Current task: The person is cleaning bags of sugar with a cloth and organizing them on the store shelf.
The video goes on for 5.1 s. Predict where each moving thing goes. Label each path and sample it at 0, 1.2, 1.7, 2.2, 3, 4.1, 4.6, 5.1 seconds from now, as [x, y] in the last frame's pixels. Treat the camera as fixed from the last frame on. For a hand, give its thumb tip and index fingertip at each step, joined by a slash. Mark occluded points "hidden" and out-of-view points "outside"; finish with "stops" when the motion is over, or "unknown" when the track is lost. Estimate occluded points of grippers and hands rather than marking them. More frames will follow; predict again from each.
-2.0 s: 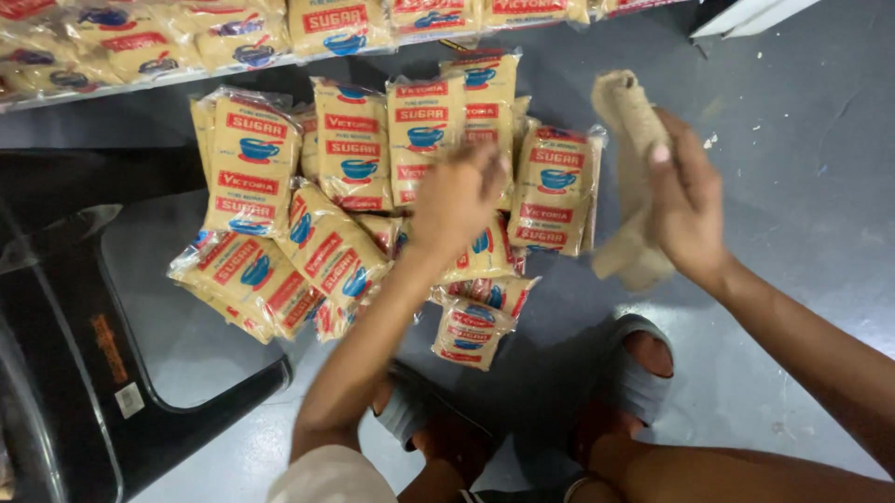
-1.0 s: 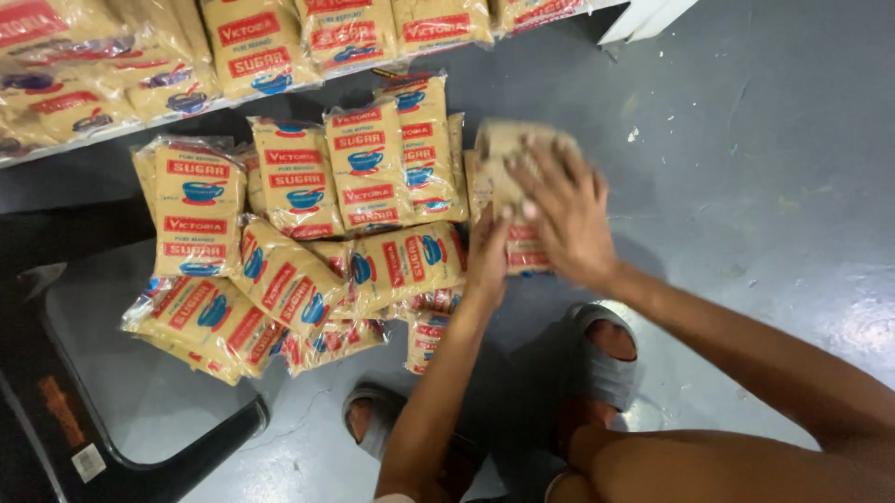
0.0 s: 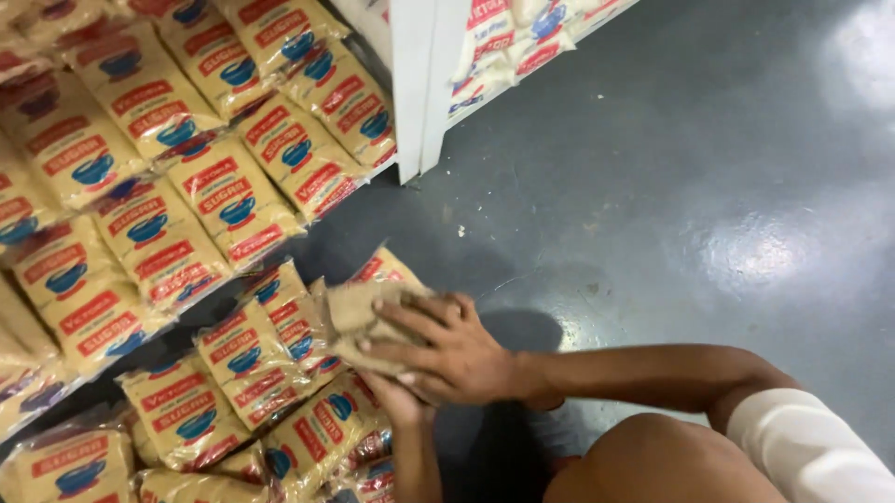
beige cleaning cloth: [375, 321] [369, 353] [410, 373] [463, 353] [430, 372] [257, 106] [284, 152] [312, 197]
Victoria brown sugar bag: [385, 349] [286, 372] [294, 357] [339, 351] [328, 348] [193, 86] hidden hidden
left hand: [372, 367]/[389, 315] [320, 426]/[303, 395] [377, 409]/[308, 359] [310, 387]/[311, 342] [318, 352]/[310, 344] [295, 388]/[284, 366] [297, 382]/[289, 361] [337, 367]/[322, 349]
right hand: [403, 375]/[369, 350] [395, 397]/[364, 335] [373, 356]/[341, 306] [405, 318]/[391, 316] [393, 396]/[364, 348] [259, 86]/[205, 39] [223, 99]/[212, 93] [312, 205]/[291, 178]

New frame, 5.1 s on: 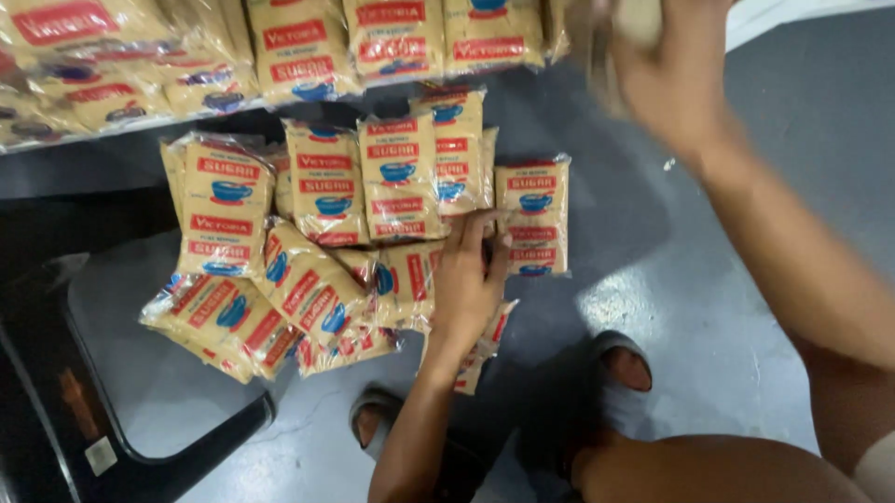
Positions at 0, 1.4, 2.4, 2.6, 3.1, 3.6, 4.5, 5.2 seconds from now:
beige cleaning cloth: [622, 42] [570, 243] [573, 247] [560, 239] [528, 250] [528, 250] [557, 322] [488, 288]
Victoria brown sugar bag: [533, 217] [513, 240] [541, 300] [540, 301] [501, 291] [524, 306] [525, 266] [508, 313]
left hand: [508, 241]/[502, 216] [464, 233]/[497, 215] [508, 282]/[518, 248] [518, 297]/[526, 273] [443, 294]/[482, 239] [481, 275]/[524, 240] [490, 254]/[480, 198] [492, 286]/[529, 259]
right hand: [610, 53]/[623, 2] [552, 294]/[563, 220] [570, 274]/[556, 211] [536, 281]/[538, 215] [547, 291]/[541, 226] [533, 267]/[531, 205] [555, 368]/[559, 289] [502, 340]/[484, 263]

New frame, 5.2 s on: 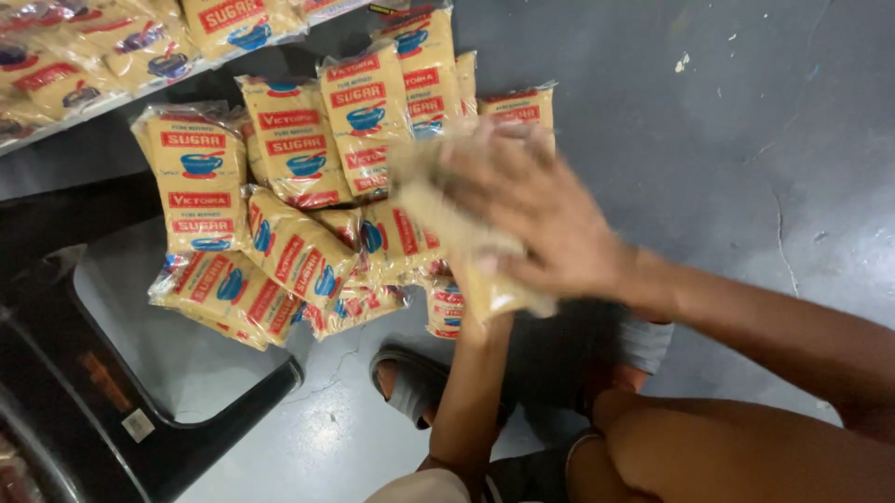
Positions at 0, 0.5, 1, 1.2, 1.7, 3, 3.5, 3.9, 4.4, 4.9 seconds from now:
beige cleaning cloth: [454, 210] [463, 239] [448, 245] [493, 184] [589, 230] [589, 136] [595, 127] [612, 146] [665, 156] [392, 185]
Victoria brown sugar bag: [482, 238] [521, 194] [458, 188] [520, 253] [488, 156] outside hidden hidden hidden hidden
Victoria brown sugar bag: [296, 254] [296, 254] [296, 254] [296, 254] [296, 254] [296, 254] [296, 254] [296, 254] [285, 236] [263, 281]
left hand: [469, 215]/[506, 183] [474, 216]/[518, 179] [488, 239]/[520, 188] [493, 238]/[517, 183] [444, 144]/[416, 91] outside outside [344, 237]/[334, 209] [354, 259]/[308, 207] [374, 332]/[304, 297]
right hand: [475, 263]/[448, 183] [460, 303]/[431, 226] [481, 305]/[448, 234] [501, 213]/[479, 118] [534, 198]/[527, 178] [572, 119]/[564, 110] [578, 136]/[569, 116] [575, 153]/[587, 117] [624, 160]/[618, 111] [320, 113]/[331, 97]

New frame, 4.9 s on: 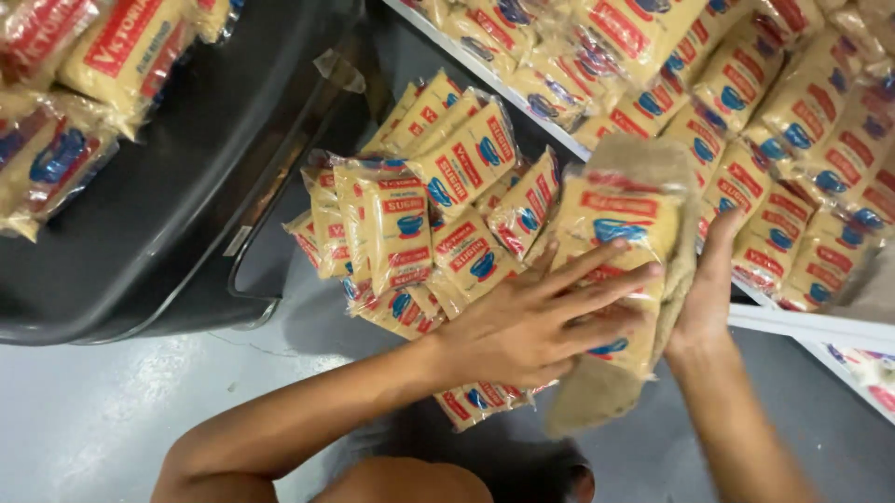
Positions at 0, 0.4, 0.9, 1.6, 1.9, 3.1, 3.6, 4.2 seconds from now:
beige cleaning cloth: [657, 279] [603, 179] [487, 248] [494, 176] [498, 230] [507, 236] [508, 239] [541, 225]
Victoria brown sugar bag: [615, 272] [522, 227] [518, 199] [505, 220] [521, 211] [514, 212] [523, 205] [499, 225]
left hand: [582, 353]/[645, 310] [504, 193]/[505, 177] [485, 193]/[500, 195] [463, 190]/[471, 181] [450, 193]/[485, 197] [471, 186]/[494, 199] [487, 198]/[502, 201] [464, 194]/[499, 199]
right hand: [710, 227]/[657, 200] [570, 194]/[588, 182] [479, 276]/[506, 227] [493, 202]/[506, 162] [480, 258]/[499, 224] [485, 264]/[518, 221] [483, 272]/[523, 228] [545, 218]/[531, 219]

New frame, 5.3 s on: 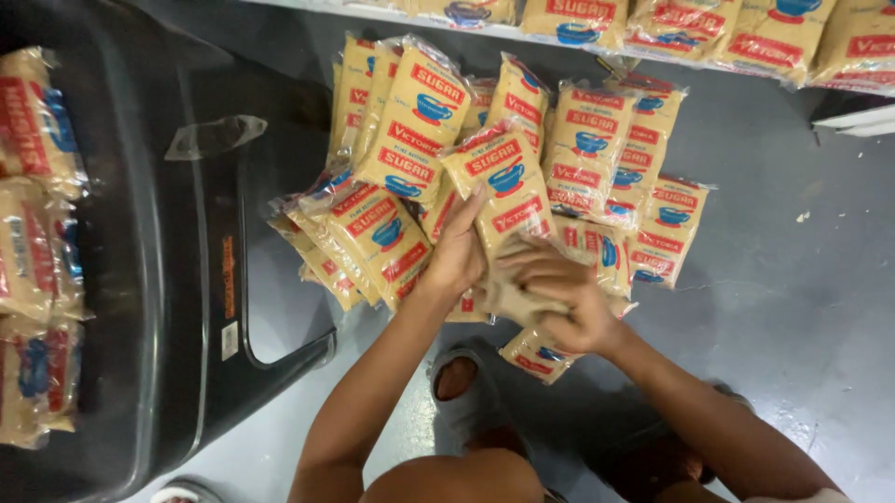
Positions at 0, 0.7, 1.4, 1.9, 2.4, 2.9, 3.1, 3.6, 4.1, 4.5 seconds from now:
beige cleaning cloth: [529, 282] [565, 318] [726, 152] outside outside [796, 164] [677, 230] [576, 212] [617, 210] [546, 291]
Victoria brown sugar bag: [503, 196] [500, 277] outside outside stops
Victoria brown sugar bag: [520, 98] [520, 98] [520, 98] [520, 98] [520, 98] [533, 114] [521, 185] [519, 291] [558, 351] [537, 257]
left hand: [474, 184]/[486, 175] [491, 253]/[462, 197] [512, 139]/[491, 75] [527, 164]/[508, 105] [550, 181]/[502, 135] [542, 173]/[518, 122] [529, 194]/[511, 155] [523, 260]/[537, 194] [584, 343]/[576, 259] [495, 262]/[536, 219]
right hand: [528, 316]/[511, 287] [529, 359]/[519, 271] [787, 2]/outside outside outside [847, 113]/[858, 93] [650, 260]/[639, 245] [580, 257]/[608, 179] [616, 154]/[602, 180] [522, 331]/[537, 274]

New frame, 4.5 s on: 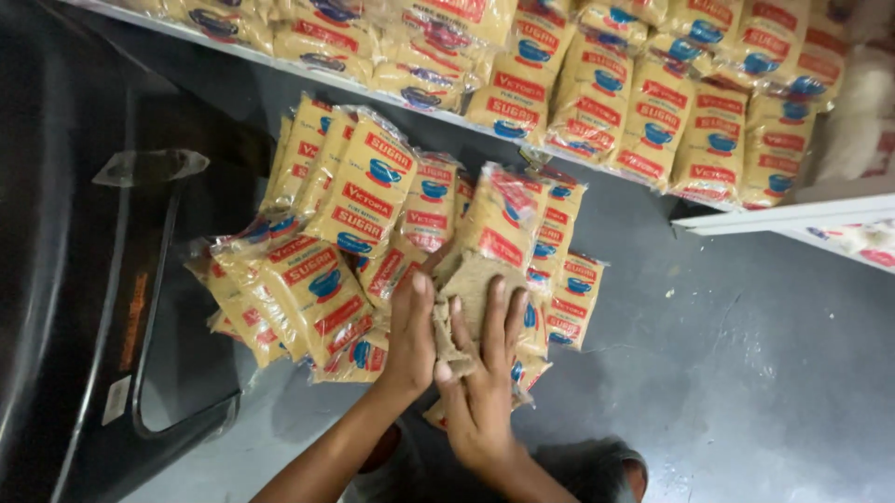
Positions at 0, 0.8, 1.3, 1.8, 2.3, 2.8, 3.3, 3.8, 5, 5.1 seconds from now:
beige cleaning cloth: [473, 307] [591, 241] [549, 356] [620, 111] [592, 15] [620, 83] [555, 218] [536, 243] [449, 299] [450, 283]
Victoria brown sugar bag: [496, 245] [498, 276] [550, 227] outside outside hidden hidden hidden hidden hidden
Victoria brown sugar bag: [517, 211] [517, 211] [517, 211] [517, 211] [517, 211] [517, 211] [517, 211] [515, 215] [444, 243] [455, 245]
left hand: [430, 278]/[461, 245] [520, 343]/[447, 224] [510, 281]/[477, 181] [456, 260]/[399, 177] [452, 255]/[424, 187] [468, 273]/[480, 239] [489, 259]/[473, 219] [525, 229]/[494, 213] [388, 263]/[418, 257] [389, 262]/[422, 258]
right hand: [451, 347]/[465, 291] [572, 312]/[534, 294] [562, 300]/[569, 260] [672, 1]/[656, 12] [626, 33]/outside [617, 90]/[621, 37] [539, 234]/[573, 203] [525, 252]/[522, 227] [401, 320]/[392, 277] [401, 291]/[391, 258]

